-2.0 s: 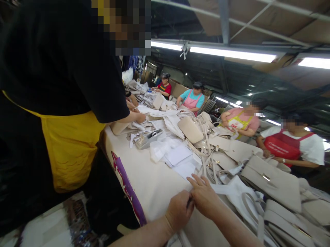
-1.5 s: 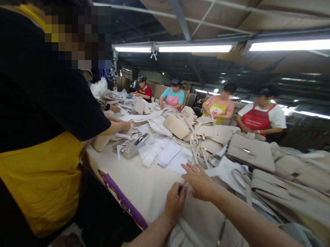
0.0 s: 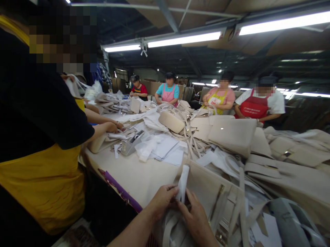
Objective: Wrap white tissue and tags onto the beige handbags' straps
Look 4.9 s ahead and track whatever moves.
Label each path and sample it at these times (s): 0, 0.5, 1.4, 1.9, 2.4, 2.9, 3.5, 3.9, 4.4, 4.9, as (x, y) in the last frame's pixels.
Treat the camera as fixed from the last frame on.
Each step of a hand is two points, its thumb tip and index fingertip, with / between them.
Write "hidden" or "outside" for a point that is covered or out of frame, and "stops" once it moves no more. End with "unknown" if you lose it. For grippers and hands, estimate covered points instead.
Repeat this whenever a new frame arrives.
left hand: (180, 188)/(182, 188) (180, 178)/(183, 185) (183, 170)/(190, 178) (186, 191)/(188, 193) (185, 191)/(189, 195) (184, 191)/(189, 195) (187, 194)/(189, 197) (185, 192)/(185, 198) (183, 200)/(188, 201) (183, 196)/(185, 201)
right hand: (181, 202)/(181, 188) (187, 200)/(185, 207) (186, 208)/(186, 215) (188, 204)/(186, 207) (189, 192)/(188, 198) (190, 190)/(188, 197) (187, 196)/(186, 199) (186, 200)/(184, 199) (181, 209)/(176, 200) (180, 212)/(176, 200)

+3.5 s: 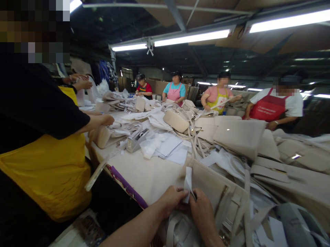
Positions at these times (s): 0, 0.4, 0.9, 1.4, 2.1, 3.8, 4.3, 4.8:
left hand: (191, 191)/(192, 195) (189, 190)/(189, 195) (187, 198)/(191, 198) (187, 194)/(188, 199) (184, 192)/(185, 196) unknown
right hand: (190, 194)/(189, 196) (189, 197)/(187, 196) (184, 205)/(180, 197) (183, 208)/(179, 197) (182, 183)/(180, 184) outside outside unknown

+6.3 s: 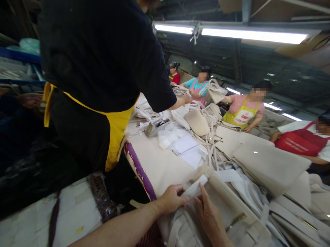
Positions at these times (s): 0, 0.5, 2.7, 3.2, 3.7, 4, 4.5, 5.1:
beige handbag with buckle straps: (214, 221) (215, 221) hidden (209, 216) (223, 226) (218, 224) (214, 222) (219, 225)
white tissue sheet: (195, 188) (196, 188) (204, 189) stops
white tissue sheet: (227, 176) (227, 176) (234, 178) (306, 237) outside outside outside outside
right hand: (198, 199)/(200, 185) (196, 198)/(187, 190) (249, 181)/(249, 176) (317, 237)/outside unknown

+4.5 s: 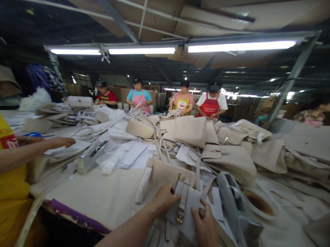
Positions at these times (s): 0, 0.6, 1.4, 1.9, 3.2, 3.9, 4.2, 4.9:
beige handbag with buckle straps: (162, 202) (162, 201) (165, 191) (162, 197) (164, 201) stops
white tissue sheet: (185, 209) (183, 215) (188, 204) (184, 205) (183, 203) (186, 203) (185, 202) (185, 205)
left hand: (178, 195)/(175, 194) (190, 189)/(187, 179) (186, 180)/(183, 176) (185, 183)/(183, 178) (176, 198)/(178, 196) (182, 194)/(180, 198) (184, 198)/(183, 192) (183, 197)/(182, 202)
right hand: (194, 204)/(199, 198) (193, 207)/(194, 200) (190, 205)/(190, 198) (189, 194)/(190, 192) (185, 209)/(183, 210) (187, 209)/(184, 210) (186, 208)/(183, 209) (185, 201)/(186, 212)

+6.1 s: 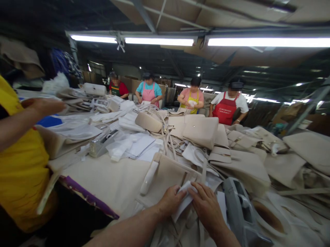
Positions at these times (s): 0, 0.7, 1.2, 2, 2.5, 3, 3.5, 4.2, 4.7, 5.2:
left hand: (187, 191)/(186, 196) (184, 201)/(185, 200) (186, 196)/(188, 200) (178, 204)/(180, 197) (178, 215)/(175, 203) (171, 205)/(172, 207) (174, 217)/(174, 214) (174, 211)/(175, 206) (178, 204)/(178, 207) (176, 206)/(178, 203)
right hand: (194, 196)/(188, 190) (192, 200)/(188, 198) (190, 196)/(189, 198) (189, 191)/(190, 196) (189, 190)/(189, 196) (189, 198)/(187, 199) (190, 201)/(186, 201) (187, 198)/(187, 201) (189, 196)/(188, 201) (186, 193)/(183, 196)

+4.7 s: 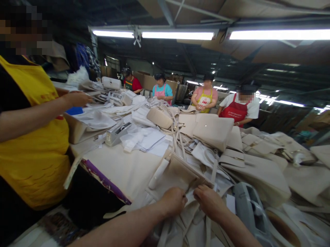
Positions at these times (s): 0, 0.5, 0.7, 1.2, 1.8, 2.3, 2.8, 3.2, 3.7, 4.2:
white tissue sheet: (189, 198) (186, 198) (186, 199) (189, 197) (197, 202) (203, 202) (203, 203) (202, 203) (200, 205) (201, 207)
left hand: (186, 200)/(185, 202) (184, 200)/(185, 198) (184, 200)/(186, 198) (187, 201)/(188, 197) (198, 209)/(200, 198) (204, 210)/(202, 202) (208, 209)/(207, 205) (204, 196)/(204, 203) (202, 196)/(201, 197) (202, 191)/(206, 198)
right hand: (197, 194)/(196, 198) (194, 191)/(191, 193) (193, 191)/(190, 193) (196, 194)/(197, 189) (205, 199)/(206, 198) (200, 220)/(203, 209) (204, 223)/(205, 207) (194, 227)/(204, 208) (195, 225)/(197, 207) (196, 228)/(201, 210)

